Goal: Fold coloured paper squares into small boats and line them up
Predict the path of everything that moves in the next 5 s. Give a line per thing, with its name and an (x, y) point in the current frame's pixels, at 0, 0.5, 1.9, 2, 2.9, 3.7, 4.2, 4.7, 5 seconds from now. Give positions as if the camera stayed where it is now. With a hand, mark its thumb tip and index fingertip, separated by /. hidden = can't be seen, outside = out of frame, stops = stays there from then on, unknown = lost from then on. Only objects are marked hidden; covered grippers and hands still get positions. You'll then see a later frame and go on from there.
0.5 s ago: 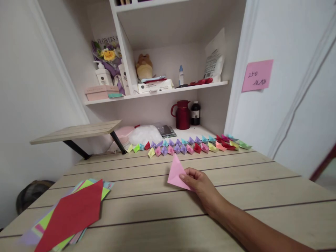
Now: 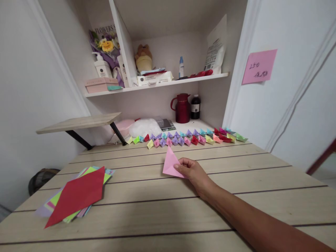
pink folded paper: (171, 165) (171, 163) (173, 173) (174, 173) (176, 177) (177, 194) (179, 196) (175, 194) (174, 196)
right hand: (174, 166)/(177, 169) (174, 164)/(177, 168) (181, 156)/(174, 164) (183, 155)/(173, 161) (176, 174)/(175, 163) (186, 189)/(173, 188) (186, 187)/(177, 193) (185, 188)/(178, 191) (177, 187)/(178, 189)

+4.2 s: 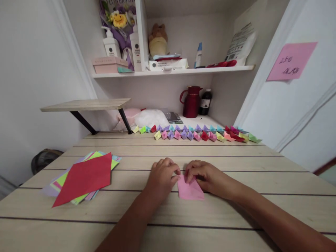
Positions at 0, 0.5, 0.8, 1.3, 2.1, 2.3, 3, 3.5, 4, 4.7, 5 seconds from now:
pink folded paper: (190, 189) (185, 187) (185, 188) (184, 187) (187, 186) (186, 185) (187, 186) (183, 167) (184, 162) (185, 162) (185, 158)
left hand: (177, 177)/(180, 176) (177, 179)/(180, 178) (177, 182)/(180, 179) (177, 174)/(178, 174) (179, 187)/(178, 183) (180, 188)/(179, 165) (186, 185)/(185, 177) (182, 164)/(178, 168) (183, 163)/(182, 165) (178, 169)/(179, 164) (179, 169)/(168, 147)
right hand: (197, 180)/(189, 186) (197, 182)/(189, 183) (189, 180)/(190, 181) (184, 176)/(188, 177) (189, 179)/(189, 173) (189, 180)/(190, 176) (190, 180)/(182, 167) (186, 172)/(183, 155) (188, 169)/(182, 163) (188, 164)/(189, 167) (197, 158)/(193, 159)

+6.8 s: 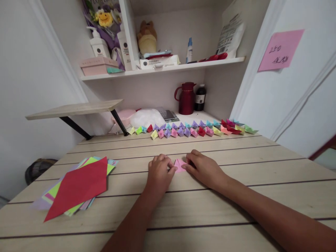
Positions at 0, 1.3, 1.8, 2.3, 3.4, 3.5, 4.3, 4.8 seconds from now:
pink folded paper: (180, 166) (179, 166) (180, 166) (180, 166) (182, 159) (182, 156) (186, 169) (186, 167)
left hand: (174, 168)/(173, 170) (179, 171)/(175, 162) (177, 172)/(175, 164) (178, 167)/(175, 172) (165, 152)/(166, 148) (163, 151)/(169, 150) (181, 163)/(178, 164) (181, 163)/(176, 170)
right hand: (185, 164)/(188, 166) (187, 167)/(185, 164) (182, 169)/(184, 168) (181, 171)/(185, 170) (186, 159)/(184, 162) (187, 157)/(185, 159) (184, 162)/(186, 178) (187, 157)/(188, 168)

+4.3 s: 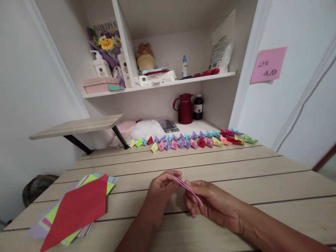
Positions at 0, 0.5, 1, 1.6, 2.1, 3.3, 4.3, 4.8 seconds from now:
pink folded paper: (187, 189) (188, 187) (189, 186) (187, 186) (188, 185) (186, 180) (180, 175) (184, 180)
left hand: (181, 183)/(179, 182) (182, 182)/(177, 189) (183, 182)/(179, 184) (184, 190)/(188, 179) (185, 179)/(184, 185) (176, 177)/(181, 184) (172, 175)/(175, 177) (177, 177)/(181, 178)
right hand: (185, 181)/(187, 199) (188, 176)/(190, 187) (186, 182)/(191, 191) (184, 181)/(185, 192) (185, 179)/(187, 190) (194, 166)/(186, 174) (194, 169)/(195, 181) (189, 177)/(190, 191)

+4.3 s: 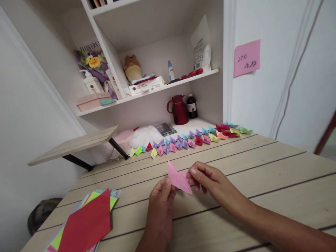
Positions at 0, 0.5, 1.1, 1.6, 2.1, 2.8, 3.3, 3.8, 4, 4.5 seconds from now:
pink folded paper: (180, 179) (184, 183) (184, 184) (182, 182) (192, 188) (195, 198) (204, 200) (210, 201) (216, 204) (211, 197)
left hand: (172, 180)/(175, 181) (176, 181)/(182, 182) (177, 182)/(185, 182) (175, 181)/(183, 182) (184, 186)/(187, 191) (188, 195)/(190, 197) (204, 213)/(201, 200) (194, 204)/(196, 205) (194, 206)/(199, 207) (207, 211)/(207, 200)
right hand: (191, 170)/(194, 183) (187, 180)/(191, 193) (187, 177)/(185, 193) (188, 183)/(179, 188) (192, 191)/(190, 190) (199, 192)/(193, 191) (207, 193)/(198, 192) (211, 195)/(205, 189) (223, 199)/(213, 202) (215, 196)/(212, 199)

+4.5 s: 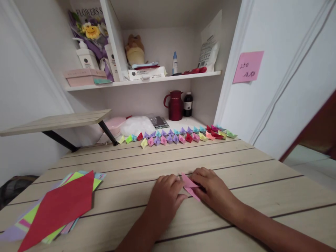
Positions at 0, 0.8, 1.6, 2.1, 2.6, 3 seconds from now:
pink folded paper: (191, 187) (203, 198) stops
left hand: (185, 198)/(186, 189) (188, 202)/(197, 196) (197, 199)/(200, 205) (192, 200)/(193, 199) (190, 202)/(200, 199) (189, 203)/(200, 198)
right hand: (194, 186)/(191, 189) (210, 201)/(200, 196) (207, 192)/(201, 190) (205, 188)/(205, 192) (206, 189)/(207, 192) (208, 190)/(197, 183)

